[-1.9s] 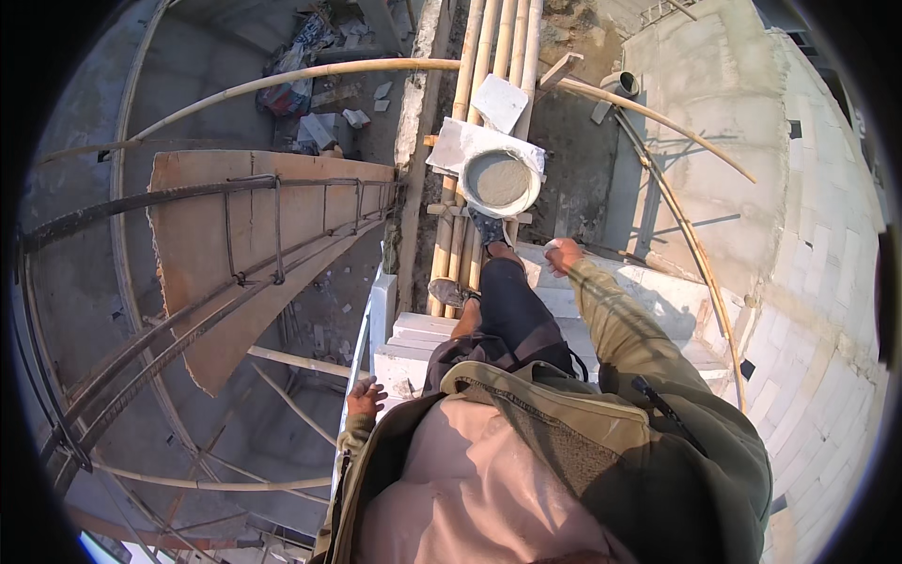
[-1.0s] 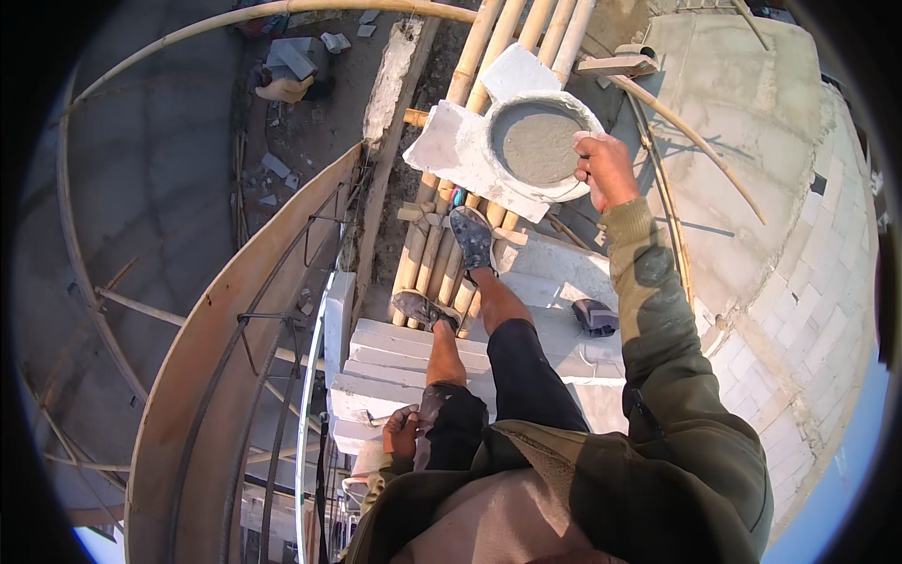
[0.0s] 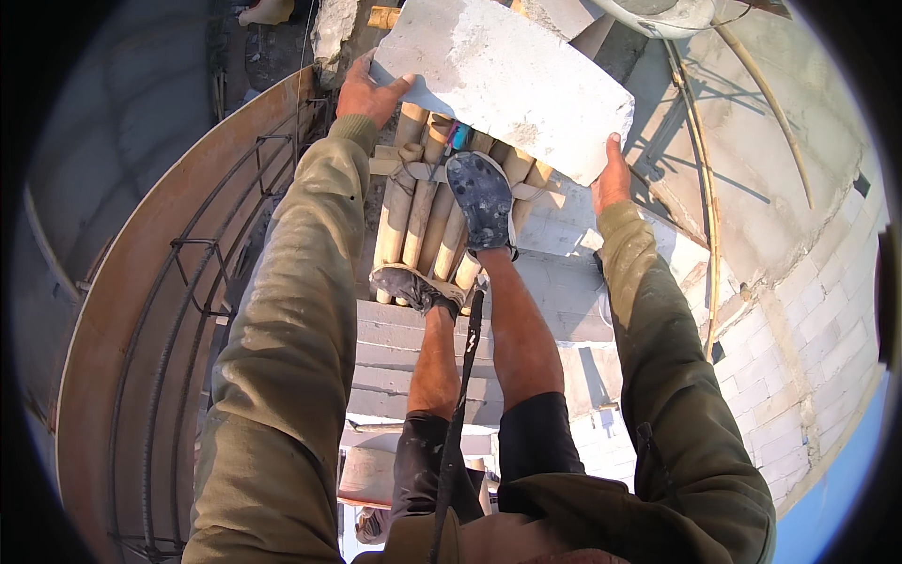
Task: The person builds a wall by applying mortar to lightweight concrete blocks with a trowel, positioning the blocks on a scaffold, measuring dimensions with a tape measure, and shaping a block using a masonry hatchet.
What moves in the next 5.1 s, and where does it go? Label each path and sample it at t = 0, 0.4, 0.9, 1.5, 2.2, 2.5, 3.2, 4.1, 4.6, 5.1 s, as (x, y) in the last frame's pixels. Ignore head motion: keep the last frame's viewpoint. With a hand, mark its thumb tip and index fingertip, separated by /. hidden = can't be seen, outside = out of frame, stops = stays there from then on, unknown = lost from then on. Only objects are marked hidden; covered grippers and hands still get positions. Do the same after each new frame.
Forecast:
white lightweight concrete block: (505, 82) (513, 134) (441, 373) (353, 474) (337, 453) (319, 381) (323, 267) (327, 410) (358, 508) (432, 517)
left hand: (411, 76)/(379, 53) (408, 138)/(387, 141) (327, 422)/(341, 402) (326, 512)/(337, 487) (397, 486)/(411, 462) (426, 413)/(456, 381) (344, 333)/(376, 312) (359, 394)/(324, 381) (383, 510)/(322, 500) (468, 516)/(426, 505)
right hand: (614, 132)/(599, 135) (641, 186)/(629, 185) (568, 271)/(570, 258) (466, 381)/(492, 319) (334, 436)/(335, 393) (355, 380)/(286, 345) (346, 249)/(316, 260) (372, 412)/(299, 391) (349, 513)/(321, 494) (319, 488)/(319, 461)

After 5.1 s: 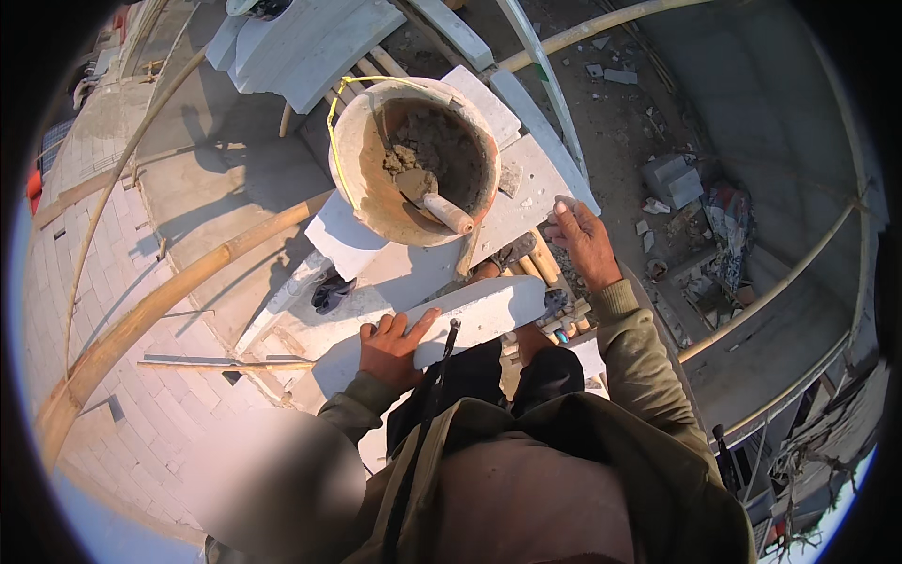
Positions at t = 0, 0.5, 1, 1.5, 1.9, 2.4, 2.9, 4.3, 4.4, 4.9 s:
white lightweight concrete block: (430, 331) (374, 359) (319, 242) (330, 251) (331, 251) (349, 262) (361, 258) (370, 272) (371, 262) (369, 270)
orange mortar bucket with yellow handle: (414, 161) (438, 146) stops
masonry hatchet with wooden handle: (479, 233) (479, 233) (473, 220) (477, 293) (212, 306) (361, 251) (414, 245) (342, 214) (357, 207) (344, 205)
left hand: (416, 363)/(432, 311) (381, 412)/(336, 374) (339, 299)/(293, 270) (348, 270)/(311, 259) (347, 264)/(315, 253) (298, 330)/(306, 352) (365, 325)/(365, 309) (363, 308)/(362, 303) (364, 301)/(362, 297) (354, 304)/(354, 300)
right hand: (559, 206)/(556, 204) (525, 119)/(522, 118) (468, 237)/(496, 229) (518, 329)/(527, 313) (300, 337)/(302, 311) (404, 268)/(421, 253) (457, 268)/(476, 256) (369, 265)/(387, 247) (379, 254)/(396, 239) (352, 252)/(371, 243)

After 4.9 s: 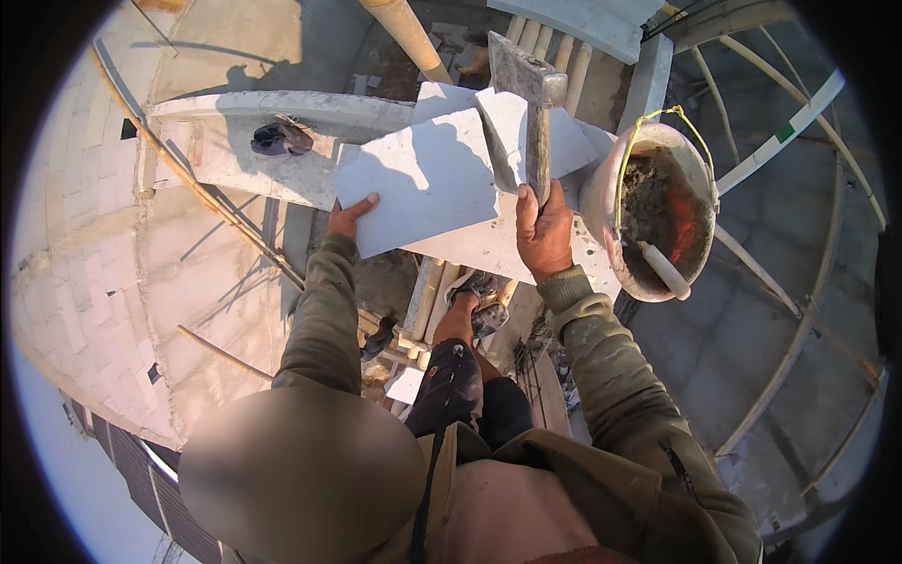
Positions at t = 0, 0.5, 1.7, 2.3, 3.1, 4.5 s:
white lightweight concrete block: (417, 180) (426, 183) (387, 263) (475, 344) (567, 360) (561, 373)
masonry hatchet with wooden handle: (536, 134) (511, 159) (508, 161) (508, 161) hidden hidden
trowel with pale handle: (648, 254) (648, 254) (648, 254) (622, 235) (486, 478) (409, 466)
left hand: (372, 195)/(361, 186) (380, 196)/(372, 187) (348, 292)/(330, 259) (427, 366)/(468, 311) (593, 346)/(584, 310) (583, 390)/(585, 365)
right hand: (524, 187)/(530, 195) (519, 200)/(536, 208) (535, 235)/(547, 189) (623, 252)/(626, 256) (458, 487)/(465, 484) (412, 457)/(407, 448)

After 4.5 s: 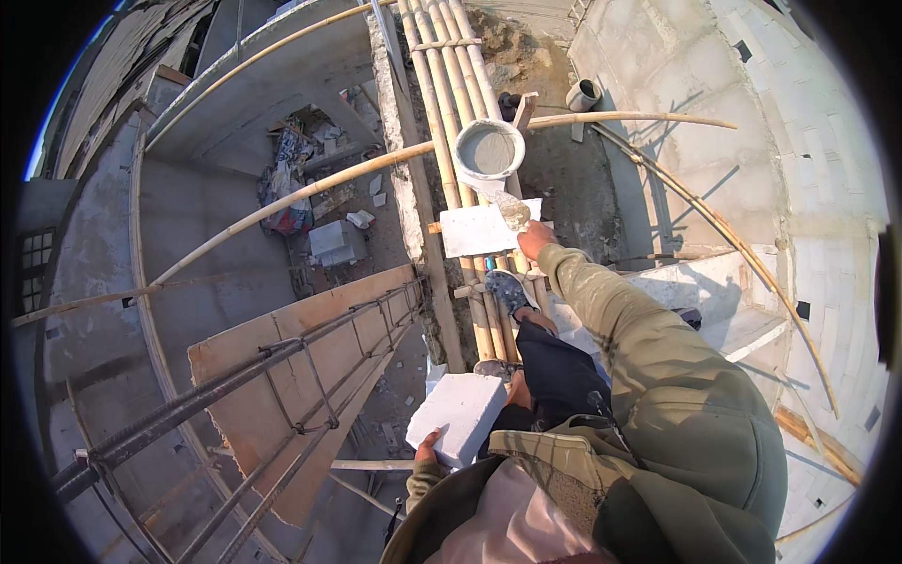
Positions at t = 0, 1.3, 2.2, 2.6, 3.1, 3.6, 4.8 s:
white lightweight concrete block: (455, 417) (439, 193) (434, 204) (440, 205) (448, 205) (452, 218) (441, 219)
trowel with pale handle: (516, 216) (488, 179) (488, 167) (489, 182) (489, 167) (491, 168) (458, 239)
left hand: (438, 430)/(442, 429) (439, 221)/(419, 197) (440, 232)/(411, 215) (446, 232)/(418, 213) (454, 224)/(432, 206) (459, 249)/(436, 223) (451, 247)/(415, 245)
right hand: (518, 233)/(524, 229) (502, 195)/(502, 185) (481, 174)/(489, 178) (498, 190)/(503, 188) (496, 183)/(500, 174) (492, 163)/(497, 173) (466, 242)/(471, 241)

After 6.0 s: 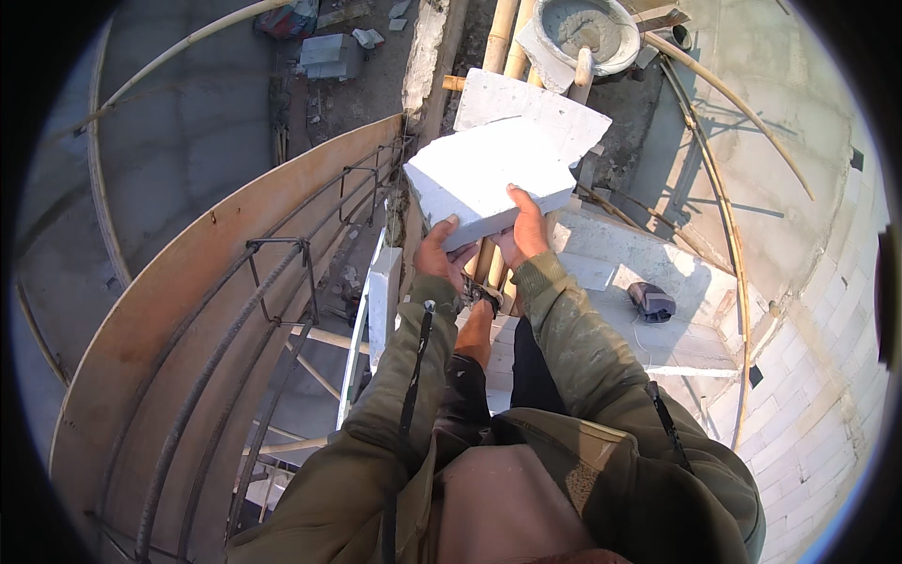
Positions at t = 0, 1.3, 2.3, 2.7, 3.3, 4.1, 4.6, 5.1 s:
white lightweight concrete block: (488, 178) (411, 290) (393, 223) (393, 219) (399, 216) (389, 229) (390, 230) (381, 239)
left hand: (450, 219)/(453, 220) (461, 362)/(444, 358) (505, 382)/(488, 372) (502, 385)/(485, 374) (501, 389)/(484, 376) (382, 266)/(374, 261) (380, 264)/(374, 260) (431, 320)/(433, 318)
right hand: (514, 182)/(500, 182) (388, 285)/(404, 267) (376, 221)/(408, 212) (374, 216)/(397, 208) (378, 215)/(412, 200) (384, 214)/(404, 197) (381, 215)/(398, 192) (457, 301)/(472, 295)

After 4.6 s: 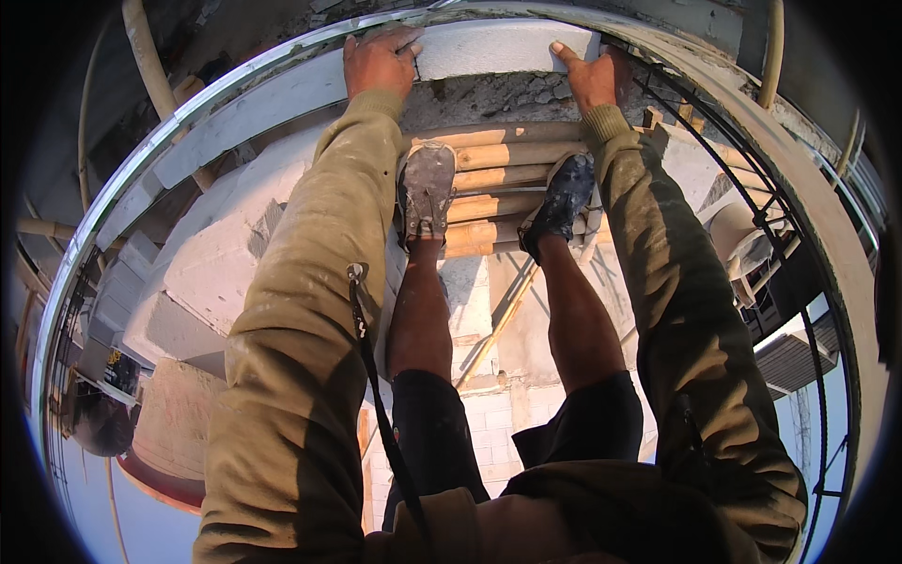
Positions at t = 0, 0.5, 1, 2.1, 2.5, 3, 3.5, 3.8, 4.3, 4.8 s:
masonry hatchet with wooden handle: (294, 444) (294, 444) (294, 444) (287, 432) (317, 557) outside (634, 303) (619, 224) (551, 127) (587, 150)
left hand: (419, 44)/(418, 27) (471, 265)/(468, 261) (483, 490)/(493, 470) (287, 381)/(293, 364) (368, 512)/(380, 515) (534, 497)/(520, 490) (567, 300)/(559, 295) (445, 87)/(442, 76) (467, 27)/outside (426, 59)/(442, 15)
right hand: (548, 38)/(578, 57) (584, 326)/(585, 326) (592, 521)/(602, 514) (606, 451)/(613, 444) (503, 521)/(508, 500) (553, 489)/(564, 475) (623, 275)/(635, 247) (627, 213)/(631, 187) (575, 115)/(575, 104) (596, 175)/(609, 158)

